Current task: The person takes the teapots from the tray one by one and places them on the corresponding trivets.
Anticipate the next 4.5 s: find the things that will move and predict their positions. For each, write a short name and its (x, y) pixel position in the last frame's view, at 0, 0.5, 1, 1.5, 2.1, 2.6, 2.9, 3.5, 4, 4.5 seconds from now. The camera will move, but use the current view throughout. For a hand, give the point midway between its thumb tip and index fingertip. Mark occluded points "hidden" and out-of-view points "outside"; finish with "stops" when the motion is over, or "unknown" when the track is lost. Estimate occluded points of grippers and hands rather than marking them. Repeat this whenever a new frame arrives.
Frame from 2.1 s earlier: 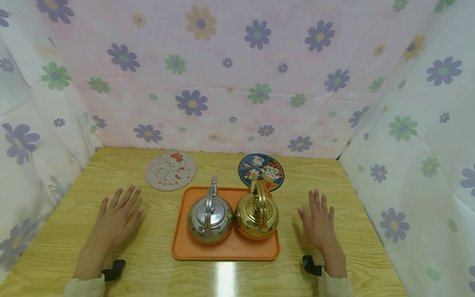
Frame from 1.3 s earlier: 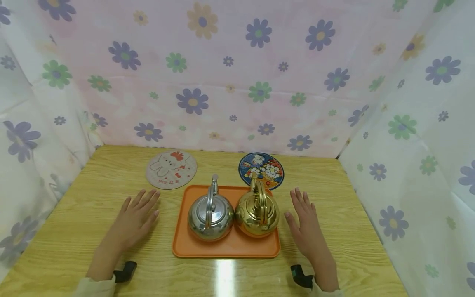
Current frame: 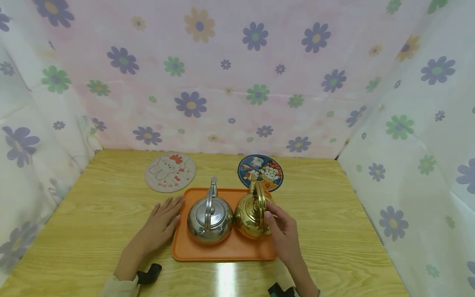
gold teapot: (255, 214) (255, 214) (255, 214) (255, 214) (254, 212) (254, 212) (255, 210) (255, 206) (255, 204) (255, 202)
right hand: (260, 207) (256, 205) (254, 206) (254, 206) (253, 203) (253, 203) (254, 201) (254, 195) (254, 192) (254, 189)

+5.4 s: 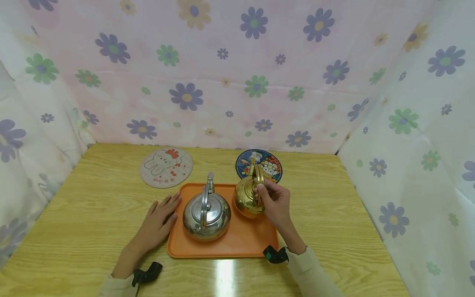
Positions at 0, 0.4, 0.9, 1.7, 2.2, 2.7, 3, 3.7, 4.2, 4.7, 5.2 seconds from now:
gold teapot: (253, 196) (253, 194) (255, 191) (255, 188) (256, 184) (256, 182) (256, 181) (254, 179) (253, 177) (252, 174) (253, 172)
right hand: (252, 183) (252, 182) (254, 180) (256, 177) (256, 175) (256, 170) (256, 169) (254, 166) (253, 164) (252, 160) (253, 157)

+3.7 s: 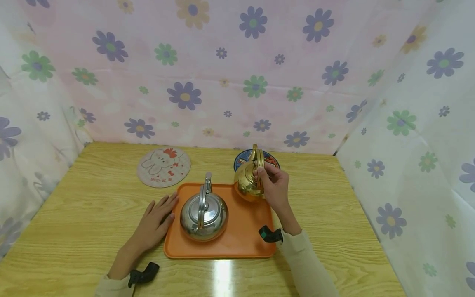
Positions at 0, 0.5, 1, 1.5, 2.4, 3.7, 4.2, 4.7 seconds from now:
gold teapot: (252, 179) (252, 177) (250, 174) (251, 172) (253, 168) (255, 165) stops
right hand: (252, 166) (251, 164) (250, 160) (251, 157) (252, 152) (253, 149) stops

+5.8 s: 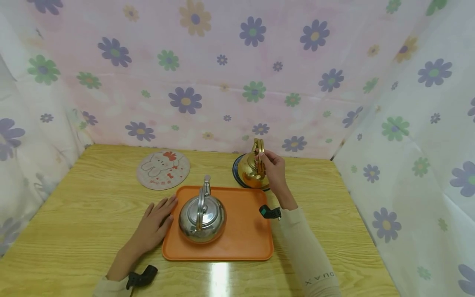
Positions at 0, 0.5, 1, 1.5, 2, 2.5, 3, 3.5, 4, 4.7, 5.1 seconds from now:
left hand: (172, 207) (172, 208) (171, 205) (172, 204) (168, 202) (175, 204) (183, 205) (190, 204) (197, 202) stops
right hand: (253, 152) (257, 156) (260, 167) (255, 186) (248, 208) (253, 216) (258, 219) (261, 220) (262, 221) unknown

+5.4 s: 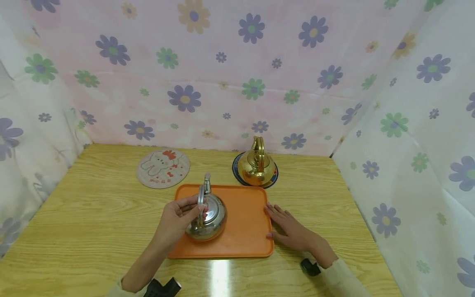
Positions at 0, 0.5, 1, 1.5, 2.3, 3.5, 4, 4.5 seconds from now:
silver teapot: (203, 215) (203, 216) (204, 215) (203, 215) (201, 212) (189, 200) (188, 195) (187, 193)
left hand: (199, 202) (197, 202) (197, 203) (197, 204) (195, 201) (180, 188) (180, 182) (178, 179)

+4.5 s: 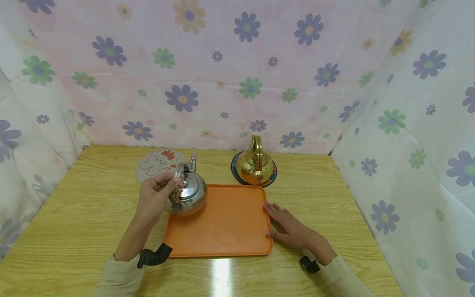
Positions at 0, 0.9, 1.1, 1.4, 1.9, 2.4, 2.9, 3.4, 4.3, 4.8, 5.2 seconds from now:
silver teapot: (185, 192) (179, 186) (178, 185) (177, 183) (173, 180) (171, 176) (169, 173) (166, 170) (165, 167) stops
left hand: (176, 178) (169, 171) (169, 169) (167, 167) (161, 164) (159, 159) (157, 155) (153, 154) (152, 151) (151, 148) (151, 145)

